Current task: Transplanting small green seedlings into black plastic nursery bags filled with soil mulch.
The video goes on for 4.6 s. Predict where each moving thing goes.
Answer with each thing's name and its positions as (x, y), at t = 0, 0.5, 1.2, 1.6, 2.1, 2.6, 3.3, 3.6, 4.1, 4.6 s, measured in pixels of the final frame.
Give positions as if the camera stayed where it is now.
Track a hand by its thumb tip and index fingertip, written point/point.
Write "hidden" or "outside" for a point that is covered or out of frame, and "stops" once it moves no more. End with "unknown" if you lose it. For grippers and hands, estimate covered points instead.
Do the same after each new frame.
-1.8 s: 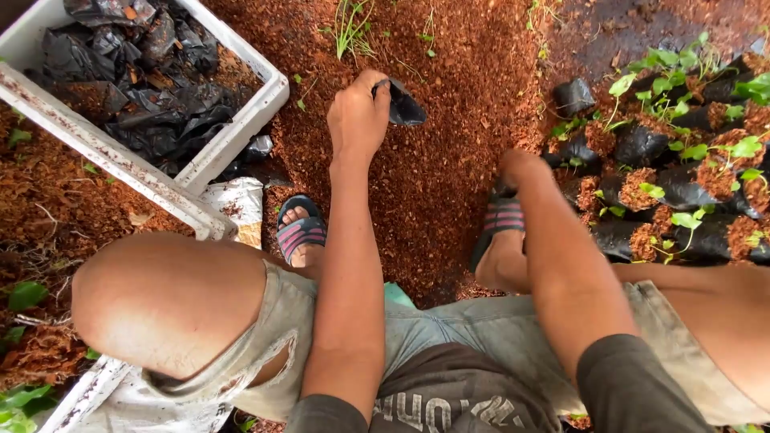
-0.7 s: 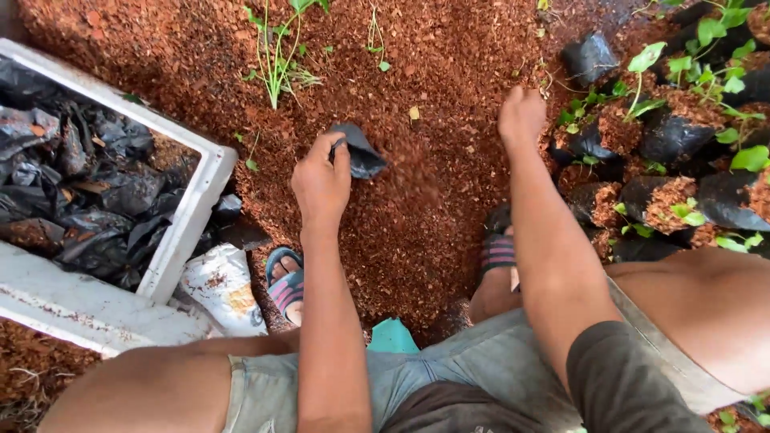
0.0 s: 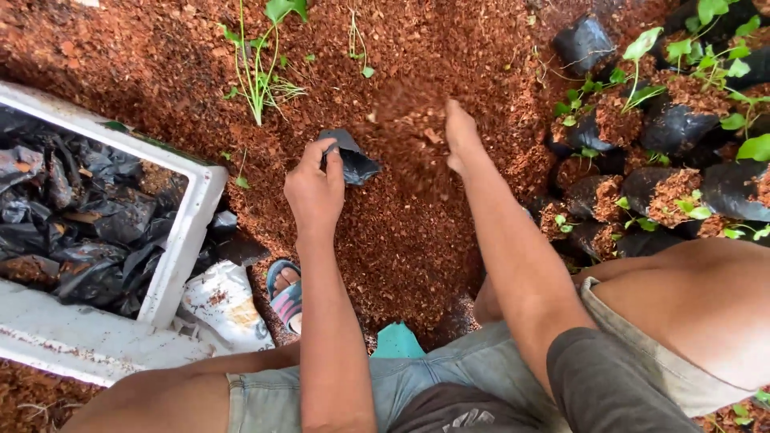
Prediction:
black plastic nursery bag: (351, 158) (290, 158) (295, 180) (317, 161) (314, 169) (304, 169) (344, 188) (352, 169) (375, 186) (393, 197)
left hand: (330, 153)/(333, 143) (261, 153)/(256, 144) (266, 165)/(266, 155) (287, 144)/(285, 134) (280, 156)/(281, 145) (271, 158)/(268, 144) (313, 180)/(331, 175) (331, 177)/(336, 148) (366, 186)/(377, 177) (373, 205)/(393, 196)
right hand: (434, 95)/(437, 105) (391, 109)/(385, 91) (441, 157)/(426, 170) (478, 198)/(469, 204) (433, 243)/(411, 240) (384, 157)/(407, 124) (411, 218)/(394, 202) (399, 191)/(404, 156) (382, 179)/(369, 182) (406, 198)/(403, 197)

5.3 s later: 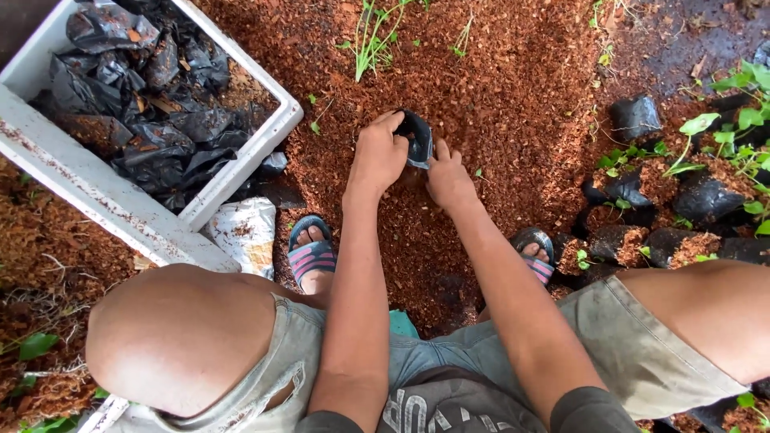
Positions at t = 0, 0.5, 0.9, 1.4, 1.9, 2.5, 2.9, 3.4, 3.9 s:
black plastic nursery bag: (415, 140) (434, 162) (428, 174) (432, 176) (433, 171) stops
tiny green leaf scrap: (478, 173) (478, 173) (478, 173) (478, 173) (478, 173) (478, 173) (490, 173) (578, 119) (567, 142)
left hand: (395, 136)/(400, 113) (421, 162)/(421, 142) (415, 173)/(416, 149) (410, 171)/(422, 157) (407, 175)/(427, 160) (409, 178)/(427, 157) (416, 169)/(427, 158) (418, 165)/(422, 158) (424, 175)/(428, 172)
right hand: (431, 182)/(434, 158) (463, 143)/(472, 113) (457, 158)/(443, 140) (454, 173)/(460, 175) (442, 199)/(437, 197) (430, 204)/(428, 183) (491, 177)/(494, 178) (573, 128)/(578, 122) (465, 213)/(474, 190)

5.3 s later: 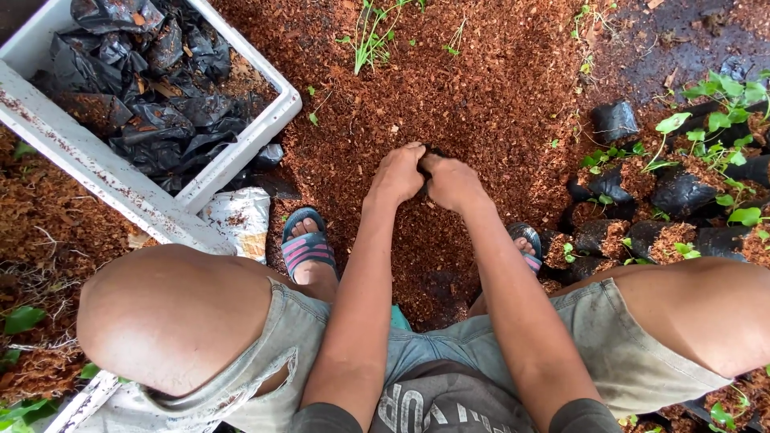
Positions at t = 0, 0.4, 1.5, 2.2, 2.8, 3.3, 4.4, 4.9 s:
black plastic nursery bag: (427, 167) (425, 168) (426, 164) (429, 170) (429, 170) (419, 165) (410, 173) (424, 169)
long-stemmed green seedling: (368, 35) (368, 35) (413, 26) (549, 58) (527, 67) (346, 35) (385, 43) (387, 51)
left hand: (410, 177)/(423, 151) (411, 175)/(419, 144) (390, 80)/(393, 76) (446, 108)/(449, 87) (445, 135)/(447, 115) (381, 91)/(380, 91) (401, 107)/(403, 103) (404, 104)/(406, 99)
right hand: (441, 182)/(426, 167) (440, 175)/(428, 170) (450, 143)/(435, 137) (495, 101)/(490, 104) (480, 126)/(477, 126) (432, 168)/(422, 163) (427, 177)/(417, 163) (449, 136)/(447, 122)

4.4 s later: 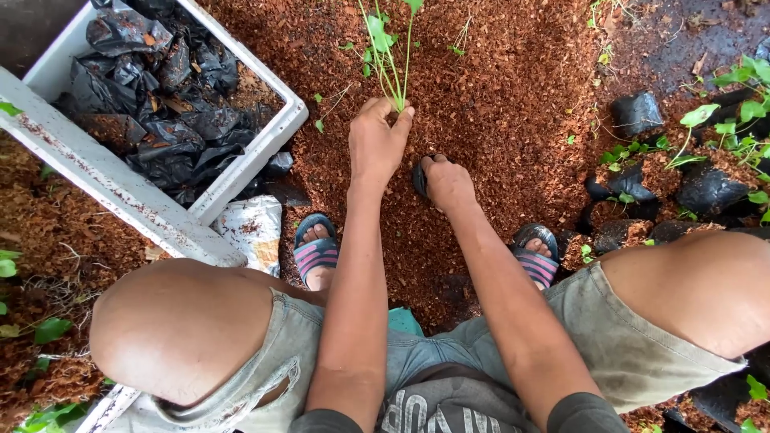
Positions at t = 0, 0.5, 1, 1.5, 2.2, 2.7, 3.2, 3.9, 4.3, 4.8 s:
black plastic nursery bag: (421, 178) (432, 176) (430, 176) (430, 178) (433, 183) stops
long-stemmed green seedling: (389, 53) (391, 59) (393, 56) (403, 59) (429, 80) (440, 80) (516, 110) (493, 146) (424, 203) (423, 207)
left hand: (407, 115)/(408, 110) (410, 112)/(411, 106) (411, 112)/(411, 107) (414, 115)/(415, 113) (434, 155)/(436, 150) (447, 151)/(447, 153) (428, 177)/(435, 172) (421, 180)/(428, 161) (418, 177)/(433, 166) (422, 180)/(433, 165)
right hand: (438, 181)/(428, 167) (456, 142)/(454, 127) (449, 175)/(448, 164) (455, 174)/(454, 160) (463, 164)/(451, 159) (450, 156)/(450, 159) (479, 155)/(471, 154) (456, 177)/(453, 172) (458, 191)/(446, 190) (450, 194)/(434, 188)

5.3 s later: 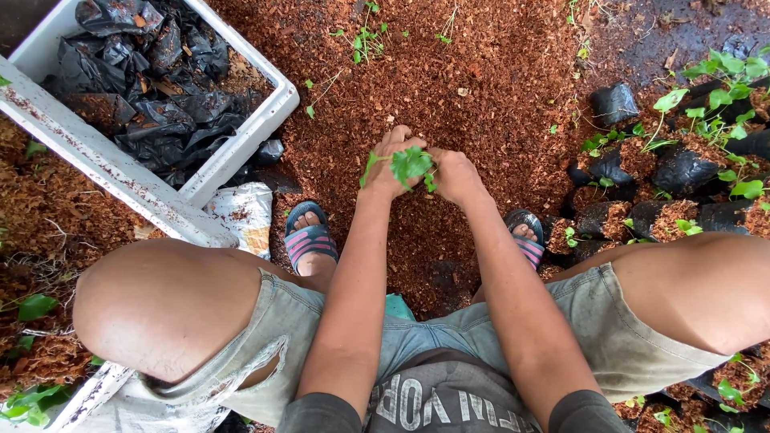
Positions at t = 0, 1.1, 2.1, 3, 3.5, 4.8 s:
long-stemmed green seedling: (405, 167) (393, 150) (405, 183) (392, 148) (394, 145) (405, 146)
left hand: (420, 169)/(426, 148) (419, 159)/(412, 163) (422, 166)/(413, 162) (427, 147)/(425, 143) stops
right hand: (433, 170)/(426, 166) (433, 163)/(426, 157) (440, 151)/(442, 151) (429, 155)/(432, 154) (425, 166)/(424, 155) (429, 167)/(430, 153)

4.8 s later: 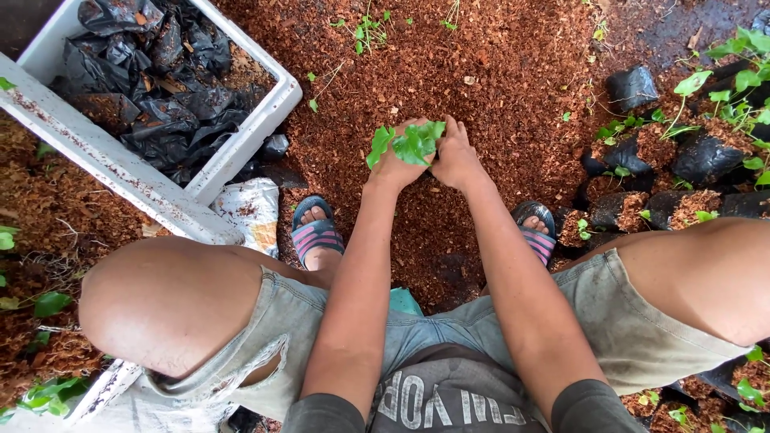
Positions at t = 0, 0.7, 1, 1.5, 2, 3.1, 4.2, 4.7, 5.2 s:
long-stemmed green seedling: (408, 143) (403, 146) (405, 145) (404, 143) (408, 141) (400, 145) (407, 155) (392, 145) (393, 157)
left hand: (430, 141)/(427, 146) (418, 149)/(410, 152) (421, 141)/(413, 146) (419, 139)/(414, 145) (422, 145)/(419, 152) (421, 161)/(412, 155) (430, 154)/(428, 150) (386, 128)/(386, 143) (421, 157)/(414, 113)
right hand: (433, 164)/(435, 149) (459, 154)/(457, 151) (457, 186)/(454, 169) (436, 153)/(430, 134) (433, 169)/(430, 161) (439, 164)/(439, 158) (454, 183)/(453, 176) (445, 157)/(438, 141) (445, 149)/(438, 141)

